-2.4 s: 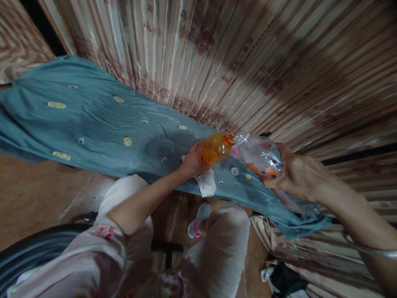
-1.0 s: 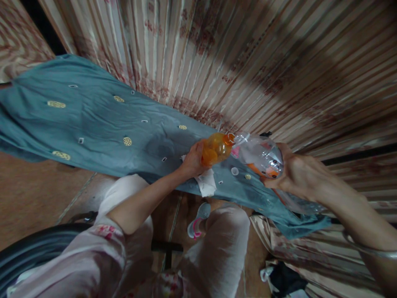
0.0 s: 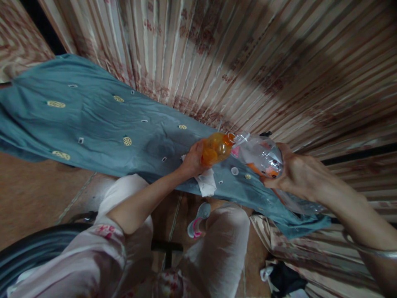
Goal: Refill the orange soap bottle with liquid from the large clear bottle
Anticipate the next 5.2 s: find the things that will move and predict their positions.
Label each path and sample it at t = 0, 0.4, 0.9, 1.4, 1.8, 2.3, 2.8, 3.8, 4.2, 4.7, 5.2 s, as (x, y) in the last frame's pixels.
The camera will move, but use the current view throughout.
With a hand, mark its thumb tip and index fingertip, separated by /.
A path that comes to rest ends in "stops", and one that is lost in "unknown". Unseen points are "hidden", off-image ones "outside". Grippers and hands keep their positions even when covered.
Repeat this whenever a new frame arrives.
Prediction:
right hand: (261, 174)/(273, 148) (262, 175)/(272, 149) (262, 177)/(272, 152) (261, 178)/(269, 153) (261, 177)/(267, 156) (262, 177)/(270, 152) stops

